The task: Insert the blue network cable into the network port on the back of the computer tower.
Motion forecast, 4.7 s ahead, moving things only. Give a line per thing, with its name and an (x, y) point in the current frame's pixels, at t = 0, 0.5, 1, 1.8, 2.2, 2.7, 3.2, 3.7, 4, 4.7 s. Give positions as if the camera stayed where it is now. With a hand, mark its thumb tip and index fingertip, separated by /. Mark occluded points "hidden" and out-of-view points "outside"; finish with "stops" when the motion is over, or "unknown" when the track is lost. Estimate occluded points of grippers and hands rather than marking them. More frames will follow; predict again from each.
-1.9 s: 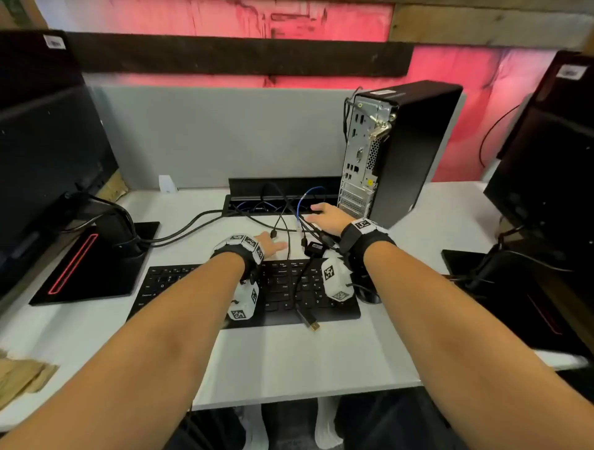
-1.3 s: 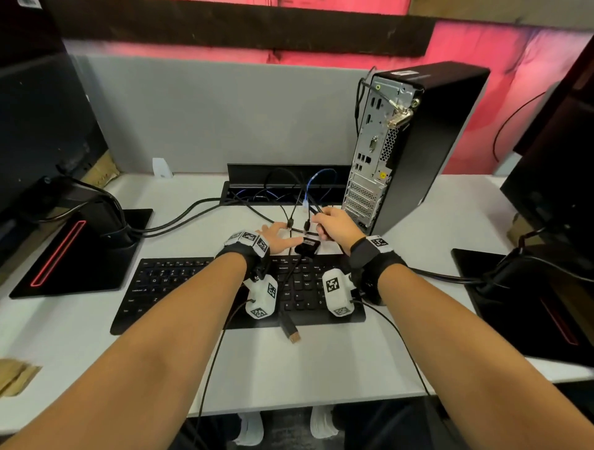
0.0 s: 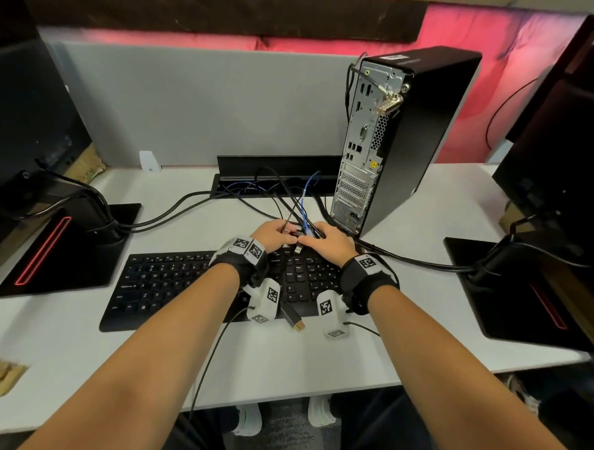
blue network cable: (303, 197) (314, 195) (308, 197) (308, 197) (308, 196) (307, 194) (305, 203) (319, 196) (309, 190) hidden
thin black USB cable: (290, 215) (284, 214) (295, 223) (273, 219) (286, 214) (297, 215) (295, 214) (294, 213) hidden hidden
left hand: (297, 236)/(298, 230) (276, 223)/(289, 232) (300, 248)/(294, 229) (265, 211)/(286, 226) (281, 210)/(299, 230) (297, 222)/(297, 214) (296, 226)/(303, 227) (293, 229)/(295, 228) (301, 233)/(317, 220) (347, 154)/(341, 167)
right hand: (301, 236)/(312, 227) (317, 227)/(320, 223) (326, 242)/(317, 227) (326, 229)/(318, 233) (309, 234)/(315, 218) (314, 239)/(313, 223) (304, 242)/(305, 234) (327, 227)/(321, 229) (321, 235)/(309, 232) (396, 73)/(390, 55)

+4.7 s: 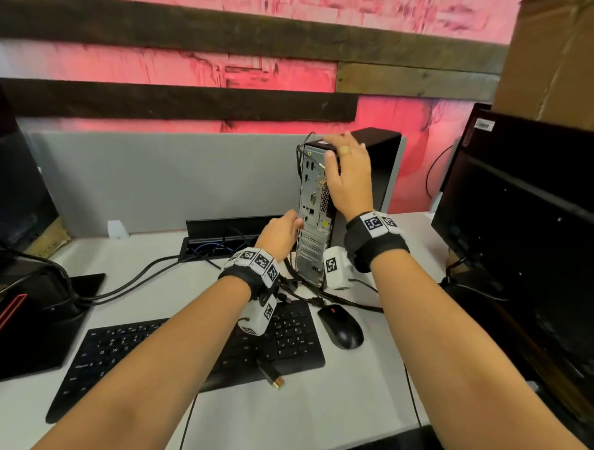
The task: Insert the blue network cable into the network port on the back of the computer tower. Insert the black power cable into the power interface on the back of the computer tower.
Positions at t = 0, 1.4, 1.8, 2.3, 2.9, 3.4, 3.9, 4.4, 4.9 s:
thick black display cable: (253, 258) (253, 258) (253, 258) (253, 258) (253, 258) (253, 258) (256, 268) (253, 264) (253, 283)
thin black USB cable: hidden hidden hidden hidden (248, 273) (224, 300) (226, 305) (212, 302) (229, 316)
left hand: (301, 217)/(297, 228) (307, 209)/(297, 218) (310, 208)/(299, 219) (311, 208)/(299, 218) (259, 271)/(244, 259) (242, 288)/(245, 292) (248, 292)/(247, 294) (262, 277)/(269, 284) (250, 309)/(262, 306)
right hand: (330, 156)/(325, 142) (330, 156)/(324, 147) (329, 156)/(324, 148) (326, 156)/(323, 149) (319, 203)/(310, 193) (276, 299)/(275, 289) (281, 286)/(280, 294) (286, 292)/(282, 283) (257, 328)/(257, 307)

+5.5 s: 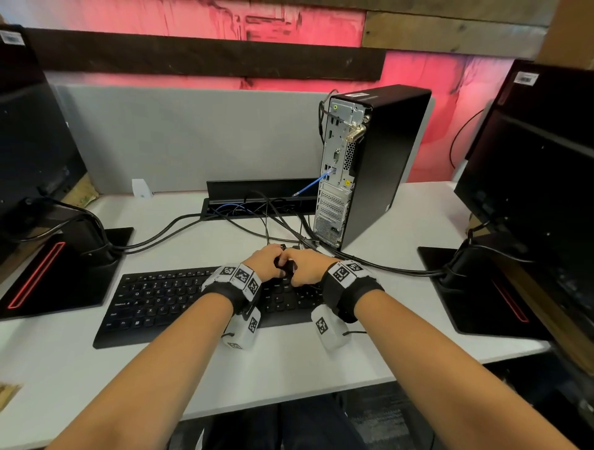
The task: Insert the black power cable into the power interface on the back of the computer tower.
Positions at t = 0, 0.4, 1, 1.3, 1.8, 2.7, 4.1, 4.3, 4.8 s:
black adapter cable with gold plug: (282, 264) (286, 253) (285, 200) (300, 144) (317, 138) (327, 121) stops
left hand: (283, 274)/(281, 268) (282, 257)/(280, 259) (277, 200)/(280, 200) (295, 140)/(296, 145) (314, 138)/(310, 139) (320, 115)/(318, 122) (328, 120)/(331, 116) (331, 121)/(332, 114) (332, 124)/(331, 118)
right hand: (293, 282)/(281, 263) (299, 265)/(286, 248) (304, 196)/(288, 186) (320, 134)/(310, 129) (348, 88)/(338, 94) (354, 88)/(338, 94) stops

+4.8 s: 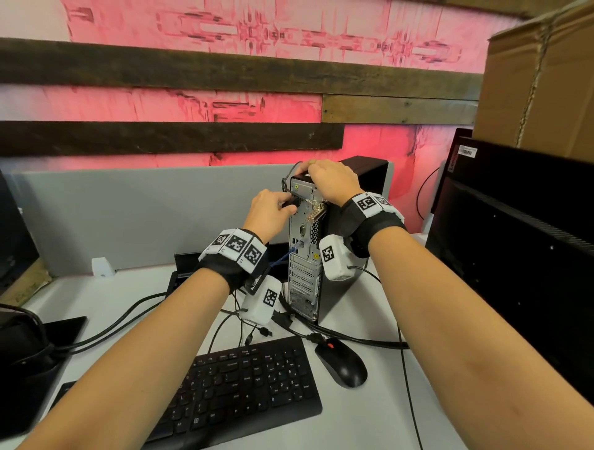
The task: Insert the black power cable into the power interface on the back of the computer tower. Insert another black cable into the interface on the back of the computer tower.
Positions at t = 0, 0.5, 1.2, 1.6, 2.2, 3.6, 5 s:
black adapter cable with gold plug: (290, 202) (288, 203) (281, 222) (273, 226) (293, 199) (257, 257) (257, 257)
thick black display cable: (257, 310) (257, 310) (257, 310) (257, 310) (257, 310) (257, 310) (243, 302)
thin black USB cable: (251, 336) (251, 336) (251, 336) (251, 336) (251, 336) (251, 336) (210, 331)
left hand: (294, 204)/(294, 196) (295, 205)/(291, 192) (297, 203)/(296, 193) (295, 201)/(296, 196) (294, 195)/(280, 174) (259, 311)/(244, 296) (212, 301)/(209, 310)
right hand: (314, 170)/(298, 173) (314, 172)/(297, 173) (314, 176)/(299, 172) (316, 178)/(298, 173) (317, 176)/(296, 171) (300, 207)/(288, 198) (276, 336)/(268, 326)

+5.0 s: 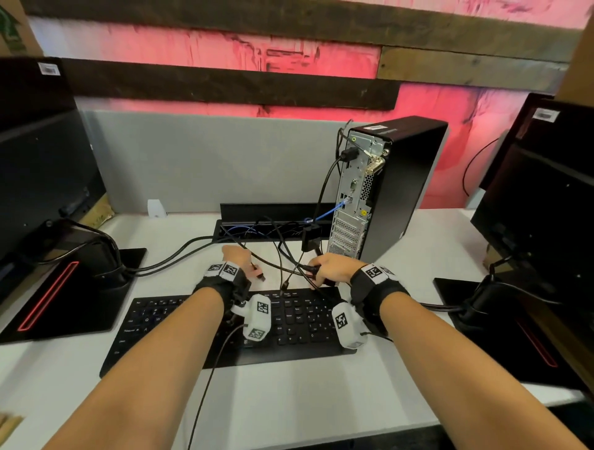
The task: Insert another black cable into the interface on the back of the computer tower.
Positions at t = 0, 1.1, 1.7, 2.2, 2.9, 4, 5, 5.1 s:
thick black display cable: (286, 251) (284, 122) (224, 133) (217, 170) (224, 166) (226, 169) stops
thin black USB cable: (257, 271) (293, 279) stops
left hand: (259, 245)/(254, 254) (307, 146)/(307, 154) (271, 143)/(232, 143) (306, 144)/(309, 148) (331, 152)/(330, 160) (338, 151)/(332, 153) (337, 148)/(338, 159) (337, 147)/(338, 158)
right hand: (317, 283)/(308, 275) (324, 196)/(325, 177) (316, 183)/(314, 170) (327, 161)/(315, 155) (340, 139)/(348, 136) (351, 135)/(353, 138) (351, 132)/(352, 133) (351, 132)/(351, 134)

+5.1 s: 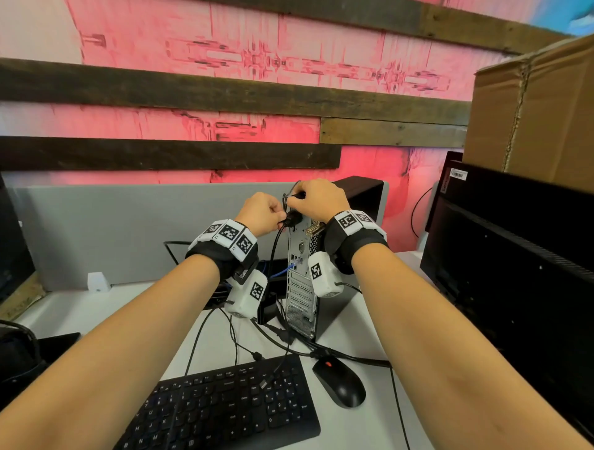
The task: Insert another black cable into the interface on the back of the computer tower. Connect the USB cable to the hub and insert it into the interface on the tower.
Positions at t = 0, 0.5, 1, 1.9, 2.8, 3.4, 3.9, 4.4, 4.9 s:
thin black USB cable: (249, 351) (249, 351) (249, 351) (249, 351) (243, 351) (245, 360) (247, 358) (245, 358) (264, 334)
left hand: (281, 213)/(282, 223) (280, 212)/(280, 223) (278, 215)/(278, 224) (275, 220)/(282, 219) (244, 351)/(244, 339) (227, 362)/(235, 355) (236, 359)/(245, 355) (238, 358)/(246, 347) (268, 339)/(268, 310)
right hand: (293, 198)/(295, 199) (290, 200)/(292, 196) (290, 196)/(292, 196) (301, 196)/(293, 193) (256, 323)/(240, 327) (273, 341)/(271, 330) (268, 349)/(268, 335) (311, 355)/(304, 357) (287, 342)/(271, 349)

